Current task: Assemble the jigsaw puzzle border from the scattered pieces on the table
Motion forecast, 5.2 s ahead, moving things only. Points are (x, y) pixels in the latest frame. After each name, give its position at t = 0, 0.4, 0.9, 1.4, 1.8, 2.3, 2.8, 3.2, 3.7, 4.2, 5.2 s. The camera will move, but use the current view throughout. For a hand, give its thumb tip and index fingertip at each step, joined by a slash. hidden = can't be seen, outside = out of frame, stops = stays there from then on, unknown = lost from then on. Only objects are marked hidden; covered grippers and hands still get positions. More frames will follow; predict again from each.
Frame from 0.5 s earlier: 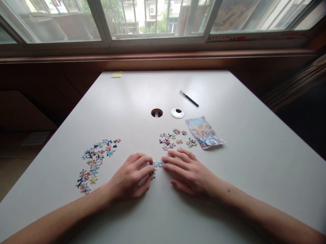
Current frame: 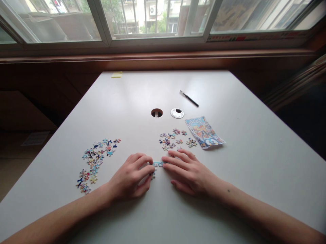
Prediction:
dark blue patterned puzzle piece: (193, 142) (193, 142) (193, 142) (193, 142) (193, 142) (193, 146) (193, 150) (194, 153) (193, 150) (186, 149) (183, 150)
right hand: (174, 179)/(164, 166) (174, 180)/(164, 166) (174, 179)/(164, 166) (175, 179)/(164, 166) (179, 170)/(171, 163) (192, 153)/(189, 149) (192, 150)/(185, 145) (195, 154)/(184, 147) (197, 155)/(185, 146) (194, 151)/(187, 145) (192, 149)/(185, 141)

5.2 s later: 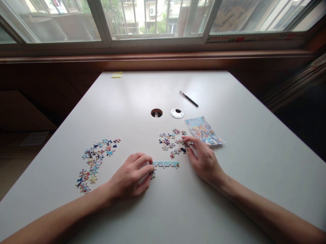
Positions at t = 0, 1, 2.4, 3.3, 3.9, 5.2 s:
right hand: (191, 148)/(185, 141) (191, 148)/(184, 141) (176, 163)/(166, 152) (173, 148)/(167, 135) (170, 139)/(167, 143) (168, 142)/(164, 140)

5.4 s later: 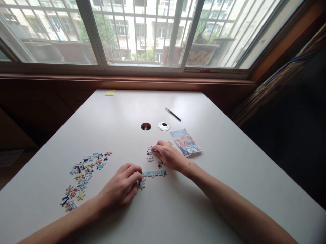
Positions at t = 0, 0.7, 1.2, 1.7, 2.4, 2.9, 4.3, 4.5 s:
multicolored puzzle piece: (154, 149) (159, 147) (159, 146) (159, 147) (160, 146) (163, 144) (165, 147) (166, 147)
left hand: (135, 183)/(141, 185) (135, 183)/(141, 185) (135, 183)/(141, 185) (135, 184)/(141, 185) (135, 184)/(140, 185) (135, 182)/(141, 184) (197, 125)/(192, 130) (167, 145)/(161, 150)
right hand: (156, 151)/(152, 153) (160, 149)/(156, 145) (160, 149)/(159, 146) (160, 151)/(163, 148) (162, 150)/(158, 147) (166, 147)/(163, 145) (168, 149)/(167, 149) (169, 149)/(166, 149)

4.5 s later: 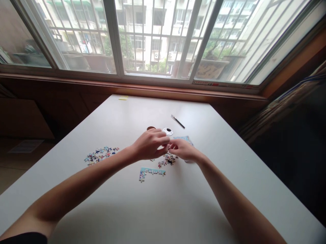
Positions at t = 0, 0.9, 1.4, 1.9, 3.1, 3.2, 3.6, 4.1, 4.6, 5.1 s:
multicolored puzzle piece: (168, 149) (170, 161) (176, 158) (177, 158) (175, 159) (176, 159) (176, 159) (177, 158) hidden hidden
left hand: (168, 144)/(162, 148) (134, 184)/(142, 177) (135, 185)/(142, 177) (134, 184)/(143, 177) (134, 185)/(143, 177) (134, 184)/(142, 176) (134, 184)/(141, 178) stops
right hand: (170, 151)/(168, 151) (174, 163)/(171, 160) (178, 158)/(176, 159) (179, 161)/(176, 158) (179, 161)/(176, 161) (179, 161)/(176, 160) (179, 161)/(177, 160) (180, 161)/(177, 158) (175, 155)/(173, 154) (171, 152)/(172, 152)

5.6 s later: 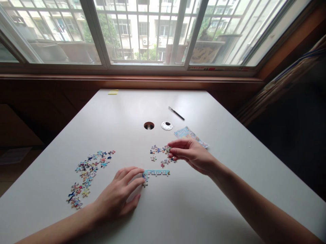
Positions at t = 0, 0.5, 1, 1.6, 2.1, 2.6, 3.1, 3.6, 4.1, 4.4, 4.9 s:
yellow-green puzzle edge piece: (169, 149) (154, 181) (147, 188) stops
left hand: (136, 191)/(145, 183) (136, 192)/(144, 185) (135, 193)/(145, 189) (135, 195)/(146, 191) (135, 195)/(144, 192) (137, 191)/(146, 180) stops
right hand: (172, 151)/(170, 146) (156, 184)/(156, 182) (149, 190)/(148, 189) (153, 188)/(150, 190) (164, 167)/(160, 169) (184, 141)/(181, 141) (183, 141)/(179, 142) (182, 141)/(179, 142) (182, 142)/(178, 142) (177, 145)/(173, 145) (174, 148)/(170, 147)

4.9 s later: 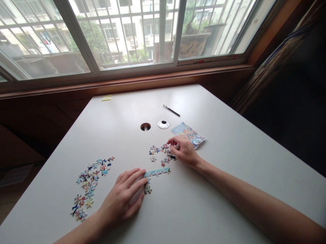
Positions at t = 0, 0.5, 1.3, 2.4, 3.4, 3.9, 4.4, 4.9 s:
right hand: (172, 146)/(168, 146) (174, 152)/(165, 147) (180, 151)/(166, 147) (179, 151)/(166, 146) (182, 141)/(177, 136) (187, 148)/(182, 148) (179, 140)/(175, 141) (168, 147)/(165, 146)

